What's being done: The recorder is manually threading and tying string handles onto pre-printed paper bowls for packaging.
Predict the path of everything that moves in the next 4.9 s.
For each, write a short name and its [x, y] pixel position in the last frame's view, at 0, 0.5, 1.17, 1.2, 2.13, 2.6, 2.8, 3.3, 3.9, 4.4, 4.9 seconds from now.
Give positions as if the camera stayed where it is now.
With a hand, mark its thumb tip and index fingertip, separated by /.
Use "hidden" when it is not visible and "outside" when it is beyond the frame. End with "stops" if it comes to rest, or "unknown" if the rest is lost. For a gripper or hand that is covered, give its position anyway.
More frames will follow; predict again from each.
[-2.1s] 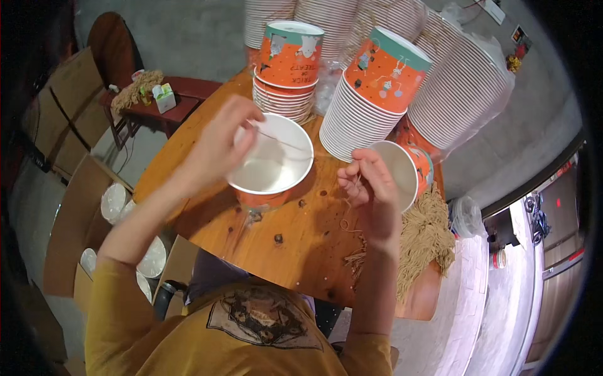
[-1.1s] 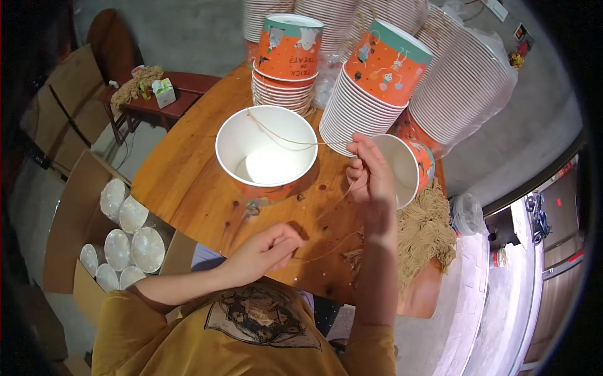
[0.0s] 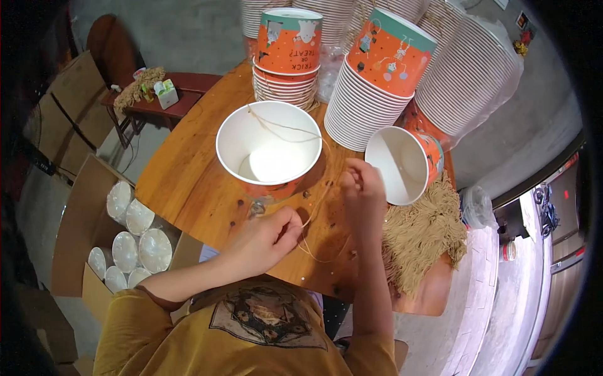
orange printed paper bowl: [269, 149] [269, 149] [269, 147] [269, 147] [268, 144] [269, 144] [271, 143] [273, 146] [282, 148] [285, 149] [288, 151]
piece of tan twine: [325, 150] [317, 160] [318, 147] [318, 148] [305, 136] [286, 131] [298, 133] [306, 138] [315, 154] [321, 150] [314, 174]
left hand: [297, 232]/[292, 232] [278, 225]/[281, 209] [272, 191]/[276, 179] [273, 191]/[278, 178] [296, 178]/[290, 178] [304, 163]/[307, 154] [305, 173]/[312, 159] [310, 167]/[309, 167] [318, 178]/[315, 180] unknown
right hand: [342, 174]/[343, 161] [293, 217]/[295, 214] [299, 194]/[306, 197] [299, 194]/[306, 197] [301, 190]/[309, 191] [308, 173]/[309, 175] [310, 172]/[310, 176] [323, 185]/[327, 181] [324, 164]/[325, 163] [334, 188]/[338, 181] [321, 192]/[331, 189]

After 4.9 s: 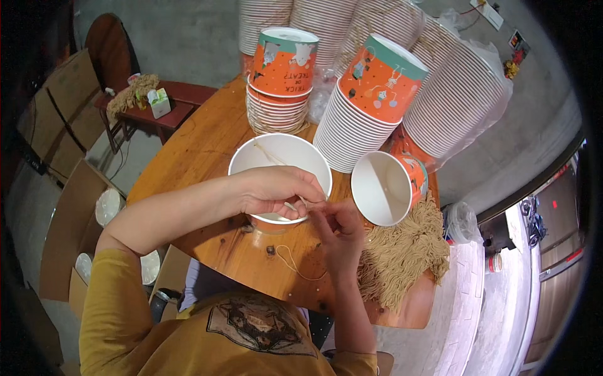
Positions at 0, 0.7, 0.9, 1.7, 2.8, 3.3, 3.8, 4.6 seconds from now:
piece of tan twine: [303, 197] [307, 192] [308, 193] [310, 196] [310, 186] [292, 171] [283, 168] [314, 193]
left hand: [321, 199]/[320, 198] [310, 199]/[316, 195] [309, 200]/[315, 191] [308, 197]/[307, 196] [314, 201]/[316, 181] [313, 202]/[313, 197] [313, 200]/[308, 200] [300, 204]/[299, 198]
right hand: [310, 214]/[320, 212] [315, 204]/[325, 203] [314, 205]/[323, 203] [312, 209]/[322, 208] [320, 208]/[327, 202] [321, 209]/[333, 207] [320, 214]/[327, 205] [325, 224]/[332, 212]

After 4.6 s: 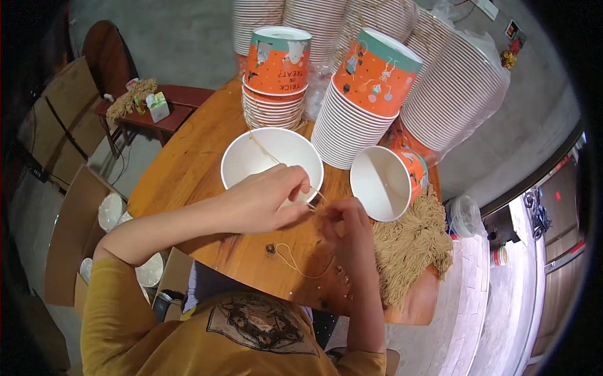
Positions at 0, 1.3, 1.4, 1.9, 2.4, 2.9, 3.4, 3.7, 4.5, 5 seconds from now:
orange printed paper bowl: [271, 167] [292, 168] [290, 168] [206, 143] [270, 33] [278, 58] stops
orange printed paper bowl: [388, 182] [388, 182] [388, 182] [388, 182] [388, 182] [388, 182] [386, 184] [317, 176] [277, 166] [274, 165]
piece of tan twine: [311, 190] [317, 154] [313, 148] hidden hidden hidden hidden hidden hidden hidden
piece of tan twine: [301, 274] [301, 274] [301, 274] [301, 274] [301, 274] [301, 274] [301, 274] [301, 274] [281, 270] [290, 265]
left hand: [297, 201]/[296, 195] [274, 204]/[274, 196] [274, 220]/[276, 210] [192, 129]/[196, 114] [186, 189]/[186, 179] [242, 198]/[243, 192] [288, 217]/[295, 206] [279, 217]/[289, 206] [253, 201]/[257, 183] [271, 273]/[276, 266]
right hand: [324, 221]/[330, 208] [301, 174]/[305, 176] [301, 175]/[304, 175] [259, 154]/[269, 153] [298, 53]/[294, 59] [303, 91]/[300, 96] [407, 187]/[416, 166] [369, 172]/[366, 167] [293, 262]/[296, 259] [305, 245]/[306, 239]

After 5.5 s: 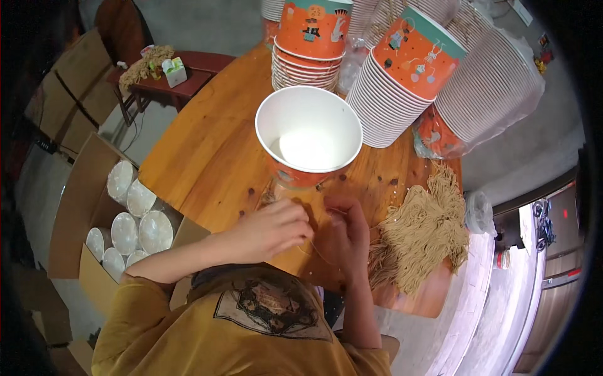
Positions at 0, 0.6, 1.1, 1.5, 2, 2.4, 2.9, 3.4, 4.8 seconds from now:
orange printed paper bowl: [308, 136] [308, 136] [308, 136] [308, 136] [312, 135] [311, 153] [317, 156] [329, 150] [333, 151]
piece of tan twine: [318, 254] [305, 202] [296, 222] [306, 198] [324, 201] [338, 196] [343, 200] [317, 207] [347, 176]
left hand: [302, 242]/[302, 234] [293, 202]/[298, 209] [296, 208]/[298, 211] [297, 199]/[303, 203] [261, 153]/[278, 141] [280, 146]/[301, 142] [294, 157]/[300, 151] [313, 168]/[320, 161] [333, 171]/[332, 166]
right hand: [334, 215]/[330, 203] [302, 216]/[305, 199] [304, 202]/[299, 193] [305, 205]/[305, 196] [318, 202]/[321, 197] [327, 201]/[333, 197] [334, 199]/[341, 196] [316, 203]/[320, 200] [343, 175]/[344, 179]

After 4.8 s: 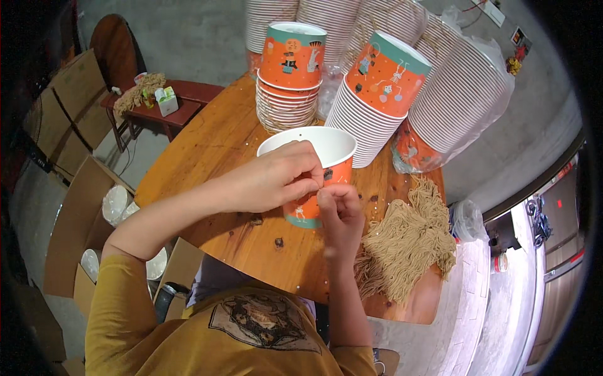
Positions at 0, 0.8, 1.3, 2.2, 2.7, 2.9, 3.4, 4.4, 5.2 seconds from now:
orange printed paper bowl: [311, 171] [310, 169] [302, 162] [290, 159] [294, 162] [294, 161] [294, 162] [294, 167] [295, 167]
piece of tan twine: [320, 190] [329, 185] [325, 190] [318, 186] [329, 180] [329, 191] [338, 184] [325, 188] [334, 192]
left hand: [311, 188]/[310, 184] [307, 185]/[323, 172] [316, 183]/[322, 183] [321, 169]/[320, 164] [324, 181]/[323, 181] [327, 185]/[325, 188] [328, 191]/[325, 197] [318, 186]/[325, 182] [326, 181]/[326, 178]
right hand: [322, 192]/[322, 196] [323, 189]/[334, 189] [319, 196]/[328, 196] [326, 180]/[327, 183] [337, 197]/[343, 199] [333, 192]/[331, 197] [342, 185]/[341, 190] [334, 197]/[330, 197] [323, 194]/[327, 201]

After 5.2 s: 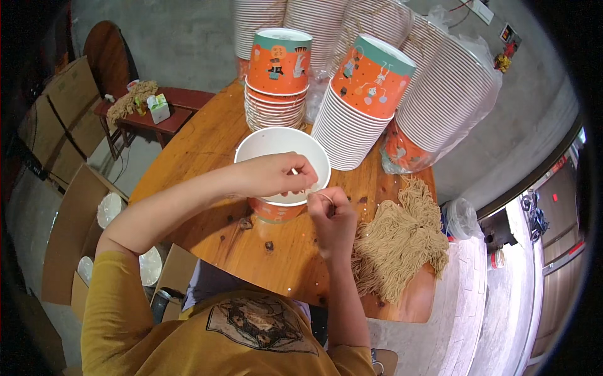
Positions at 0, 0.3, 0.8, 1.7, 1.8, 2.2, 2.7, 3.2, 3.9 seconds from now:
left hand: [311, 184]/[312, 181] [308, 198]/[306, 196] [306, 191]/[306, 189] [307, 188]/[305, 184] [308, 188]/[308, 181] [309, 189]/[311, 177] [311, 194]/[313, 183] [310, 193]/[313, 179] [310, 188]/[313, 177]
right hand: [310, 197]/[314, 204] [311, 196]/[315, 203] [313, 197]/[318, 198] [312, 200]/[317, 198] [315, 198]/[319, 197] [317, 199]/[322, 191] [318, 201]/[323, 198] stops

